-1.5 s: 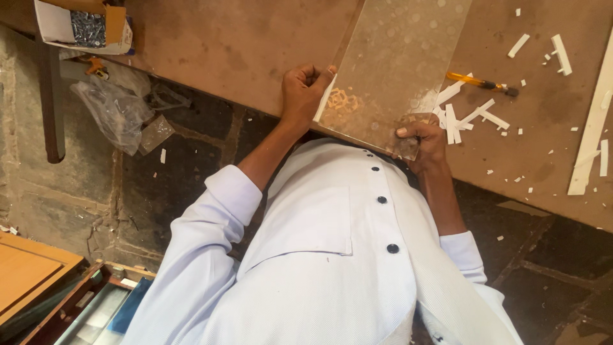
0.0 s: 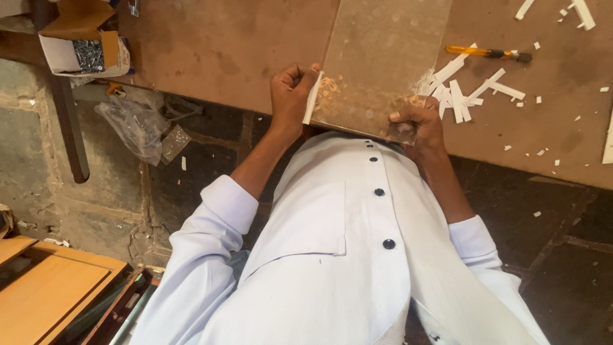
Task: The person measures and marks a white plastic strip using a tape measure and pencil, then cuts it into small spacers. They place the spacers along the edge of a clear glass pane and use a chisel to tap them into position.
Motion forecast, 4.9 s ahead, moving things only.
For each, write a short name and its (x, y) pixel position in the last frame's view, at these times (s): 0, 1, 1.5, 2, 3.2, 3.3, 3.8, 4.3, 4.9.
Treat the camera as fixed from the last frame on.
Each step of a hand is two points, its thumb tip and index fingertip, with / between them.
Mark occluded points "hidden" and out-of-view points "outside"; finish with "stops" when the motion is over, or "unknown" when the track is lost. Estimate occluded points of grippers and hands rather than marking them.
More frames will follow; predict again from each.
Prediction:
clear textured glass pane: (385, 38) (388, 35) (388, 36) (387, 39) (386, 40) (386, 40) (395, 31) (402, 32) (404, 9)
white plastic spacer with two pegs: (313, 98) (308, 118) (306, 128) (299, 134) (304, 132) (303, 131) (306, 115) (306, 113) (297, 101)
left hand: (316, 66)/(316, 84) (310, 85)/(307, 103) (309, 97)/(307, 114) (302, 104)/(302, 120) (308, 102)/(308, 117) (308, 100)/(308, 115) (314, 83)/(312, 99) (318, 84)/(314, 96) (268, 73)/(299, 75)
right hand: (397, 112)/(418, 119) (401, 109)/(410, 98) (401, 107)/(412, 100) (401, 105)/(417, 112) (398, 106)/(419, 97) (393, 103)/(410, 95) (395, 97)/(415, 97) (393, 110)/(401, 106) (382, 100)/(387, 96)

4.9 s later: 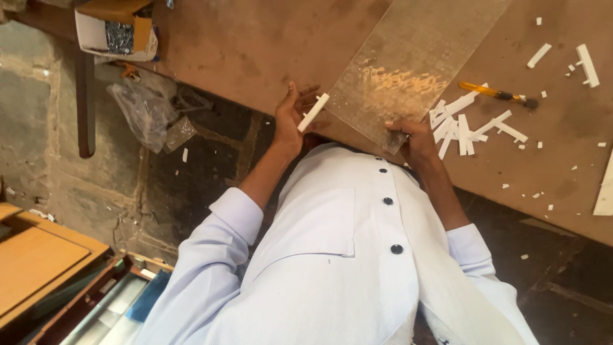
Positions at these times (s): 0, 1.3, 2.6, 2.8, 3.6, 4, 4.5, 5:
clear textured glass pane: (426, 43) (428, 56) (434, 63) (434, 61) (439, 61) (444, 58) (447, 50) (393, 30)
white plastic spacer with two pegs: (313, 112) (327, 85) (336, 85) (339, 87) (343, 87) (348, 83) (351, 68) (291, 62)
left hand: (290, 82)/(318, 88) (335, 72)/(339, 72) (330, 58)/(348, 80) (323, 71)/(331, 86) (335, 91)/(335, 94) (341, 87)/(339, 91) (344, 73)/(342, 77) (281, 69)/(280, 78)
right hand: (394, 124)/(399, 121) (382, 135)/(383, 139) (379, 142)/(379, 147) (382, 141)/(383, 150) (384, 140)/(385, 147) (382, 140)/(385, 146) (379, 136)/(383, 124) (347, 118)/(343, 109)

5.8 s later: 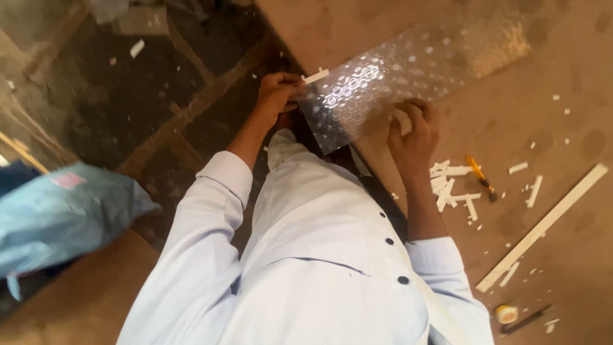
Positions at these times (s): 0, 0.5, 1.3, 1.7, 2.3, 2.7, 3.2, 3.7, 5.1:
left hand: (302, 84)/(299, 79) (314, 108)/(312, 103) (309, 108)/(299, 86) (310, 106)/(300, 91) (310, 104)/(302, 92) (311, 105)/(301, 86) (318, 105)/(315, 103) (319, 106)/(315, 106) (318, 97)/(312, 96)
right hand: (395, 116)/(398, 105) (321, 108)/(305, 85) (329, 101)/(335, 66) (328, 104)/(344, 67) (329, 104)/(344, 67) (328, 106)/(351, 60) (325, 118)/(304, 74) (322, 116)/(304, 90) (364, 73)/(364, 56)

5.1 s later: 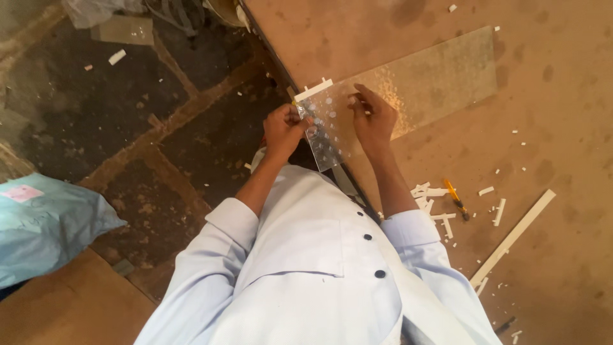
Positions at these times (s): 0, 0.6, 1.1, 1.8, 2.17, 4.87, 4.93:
clear textured glass pane: (404, 92) (403, 94) (404, 105) (416, 84) (514, 76) hidden hidden
white plastic spacer with two pegs: (313, 91) (307, 96) (309, 109) (342, 50) (479, 16) hidden hidden
dark-handled chisel tool: (504, 327) hidden hidden hidden hidden (480, 313) (497, 316)
left hand: (311, 118)/(306, 118) (307, 120)/(303, 118) (305, 132)/(303, 131) (324, 81)/(320, 77) (423, 32)/(427, 25) unknown
right hand: (355, 100)/(356, 84) (322, 100)/(315, 85) (323, 111)/(315, 101) (380, 82)/(427, 56) (521, 132)/(607, 157) (481, 315)/(491, 331) (495, 315)/(505, 332)

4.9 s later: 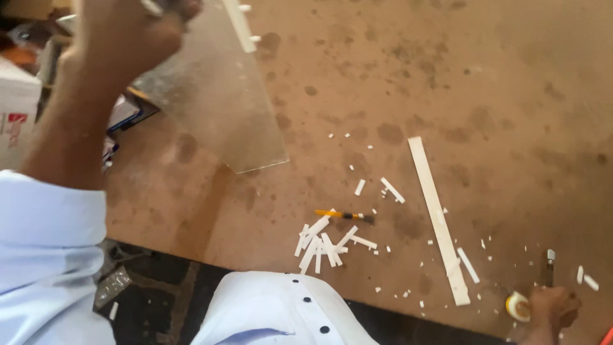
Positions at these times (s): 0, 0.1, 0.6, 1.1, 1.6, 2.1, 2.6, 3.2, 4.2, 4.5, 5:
clear textured glass pane: hidden hidden (199, 101) (192, 88) (195, 84) (192, 83) (191, 83) stops
white plastic spacer with two pegs: hidden hidden (260, 36) (259, 24) (266, 25) (264, 23) (264, 22) (267, 24) (266, 32) stops
dark-handled chisel tool: (549, 278) (561, 267) (442, 140) (342, 94) (336, 80) (306, 45) (313, 25) (314, 50) (343, 31) (299, 46) (319, 40)
right hand: (541, 282)/(572, 291) (548, 271)/(581, 280) (454, 151)/(474, 131) (364, 110)/(385, 90) (329, 105)/(346, 81) (310, 81)/(312, 33) (310, 74)/(319, 20) (316, 106)/(305, 49) (332, 83)/(343, 31) (309, 95)/(309, 41) (324, 92)/(328, 41)

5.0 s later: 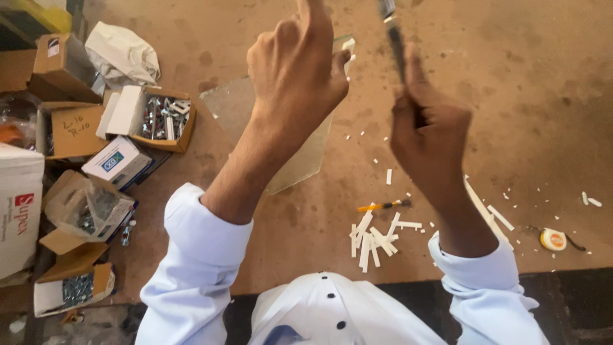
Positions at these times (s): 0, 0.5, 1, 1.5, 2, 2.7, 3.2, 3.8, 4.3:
white plastic spacer with two pegs: (348, 57) (348, 59) (351, 62) (350, 63) (350, 62) (349, 63) (349, 66) stops
dark-handled chisel tool: (397, 53) (413, 53) (407, 52) (410, 59) (375, 89) (413, 59) (381, 87) (374, 98) (377, 91)
left hand: (340, 54)/outside (339, 54)/outside (342, 59)/outside (339, 60)/outside (340, 58)/outside (340, 60)/outside (340, 61)/outside (339, 63)/(319, 5) (340, 63)/(321, 3)
right hand: (404, 95)/(410, 52) (408, 96)/(415, 58) (402, 99)/(413, 60) (391, 111)/(399, 69) (380, 115)/(386, 74) (402, 100)/(417, 61) (385, 122)/(387, 80) (383, 124)/(385, 82) (384, 126)/(390, 86)

